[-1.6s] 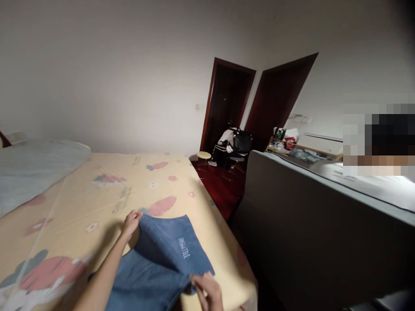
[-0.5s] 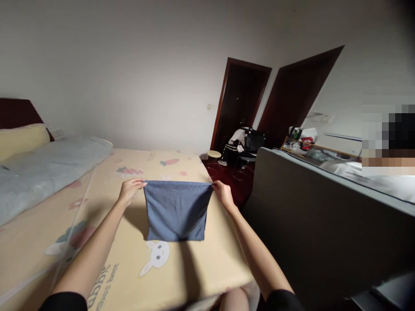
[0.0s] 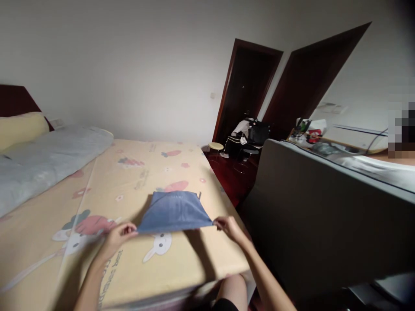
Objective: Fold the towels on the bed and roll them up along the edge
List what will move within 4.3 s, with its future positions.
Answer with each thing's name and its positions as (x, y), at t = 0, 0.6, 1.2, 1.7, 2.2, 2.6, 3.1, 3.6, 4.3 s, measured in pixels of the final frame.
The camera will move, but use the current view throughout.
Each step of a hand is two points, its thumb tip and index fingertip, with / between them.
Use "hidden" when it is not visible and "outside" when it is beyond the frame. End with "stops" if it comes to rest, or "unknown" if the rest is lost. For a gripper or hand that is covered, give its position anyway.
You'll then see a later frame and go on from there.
blue towel: (175, 213) (177, 244) (177, 246) (176, 243) (176, 236) (177, 235) (177, 239) (177, 243) (176, 238)
left hand: (138, 233)/(134, 232) (156, 270)/(156, 271) (155, 256)/(156, 241) (162, 242)/(163, 230) (171, 226)/(174, 217) (164, 215)/(162, 207) (170, 256)/(174, 241) (142, 289)/(154, 276) (141, 268)/(143, 270)
right hand: (214, 222)/(214, 227) (206, 253)/(205, 255) (198, 251)/(201, 237) (192, 239)/(192, 228) (178, 228)/(176, 218) (190, 212)/(192, 205) (176, 256)/(175, 242) (215, 278)/(203, 267) (210, 254)/(210, 259)

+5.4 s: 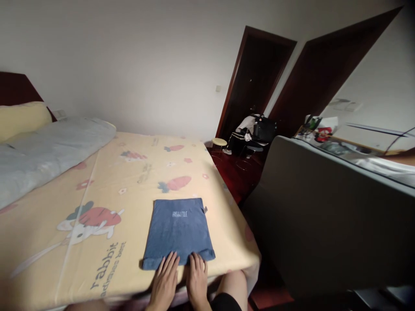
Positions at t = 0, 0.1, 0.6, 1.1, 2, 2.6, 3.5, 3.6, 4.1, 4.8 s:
left hand: (175, 273)/(181, 257) (174, 276)/(180, 258) (155, 272)/(158, 254) (164, 274)/(168, 256) (145, 251)/(150, 247) (170, 260)/(179, 247) (157, 252)/(163, 239) (157, 251)/(166, 238) (158, 258)/(164, 243) (142, 262)/(148, 261)
right hand: (193, 267)/(189, 254) (186, 272)/(183, 255) (206, 270)/(208, 254) (195, 271)/(194, 254) (213, 246)/(210, 243) (187, 261)/(181, 248) (206, 249)/(204, 237) (204, 249)/(200, 237) (208, 254)/(202, 240) (214, 253)/(208, 244)

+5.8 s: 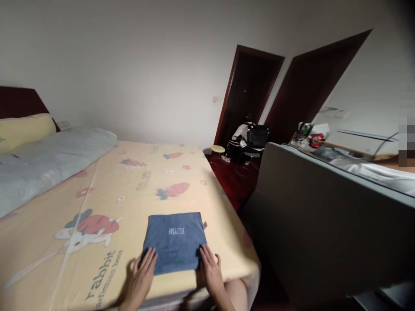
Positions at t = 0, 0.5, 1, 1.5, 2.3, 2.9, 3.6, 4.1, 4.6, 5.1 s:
left hand: (149, 268)/(159, 254) (151, 268)/(157, 253) (136, 276)/(147, 263) (149, 256)/(159, 242) (170, 261)/(180, 246) (141, 262)/(153, 250) (159, 281)/(171, 261) (157, 259)/(160, 244) (158, 255)/(160, 244) (137, 278)/(147, 265)
right hand: (203, 262)/(198, 250) (200, 264)/(197, 251) (212, 267)/(207, 256) (200, 250)/(193, 244) (180, 261)/(177, 244) (206, 256)/(201, 246) (186, 281)/(179, 260) (192, 254)/(194, 243) (202, 251)/(202, 241) (209, 272)/(206, 259)

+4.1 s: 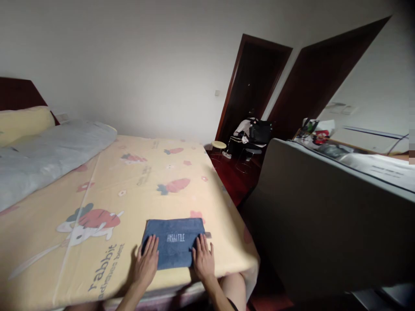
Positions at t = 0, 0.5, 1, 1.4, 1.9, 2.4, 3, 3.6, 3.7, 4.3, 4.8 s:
left hand: (158, 252)/(161, 239) (159, 249)/(161, 238) (139, 271)/(148, 258) (140, 260)/(144, 258) (170, 261)/(175, 247) (174, 255)/(179, 245) (158, 261)/(164, 249) (142, 259)/(149, 256) (141, 260)/(148, 256) (156, 265)/(163, 247) (159, 264)/(172, 248)
right hand: (193, 248)/(195, 238) (203, 246)/(202, 236) (209, 266)/(206, 253) (208, 255)/(206, 253) (181, 260)/(181, 246) (178, 255)/(175, 243) (199, 260)/(191, 249) (204, 260)/(198, 256) (204, 259)/(198, 255) (197, 261)/(198, 244) (185, 269)/(179, 251)

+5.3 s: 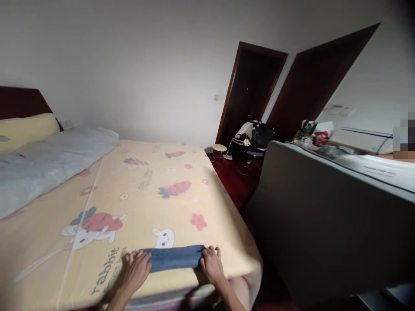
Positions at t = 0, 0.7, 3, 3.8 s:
blue towel: (174, 258) (175, 255) (206, 224) (234, 222)
left hand: (146, 260)/(151, 259) (153, 263)/(162, 243) unknown
right hand: (204, 256)/(201, 257) (196, 261)/(197, 242) (212, 201)/(214, 196) (248, 252)/(243, 244)

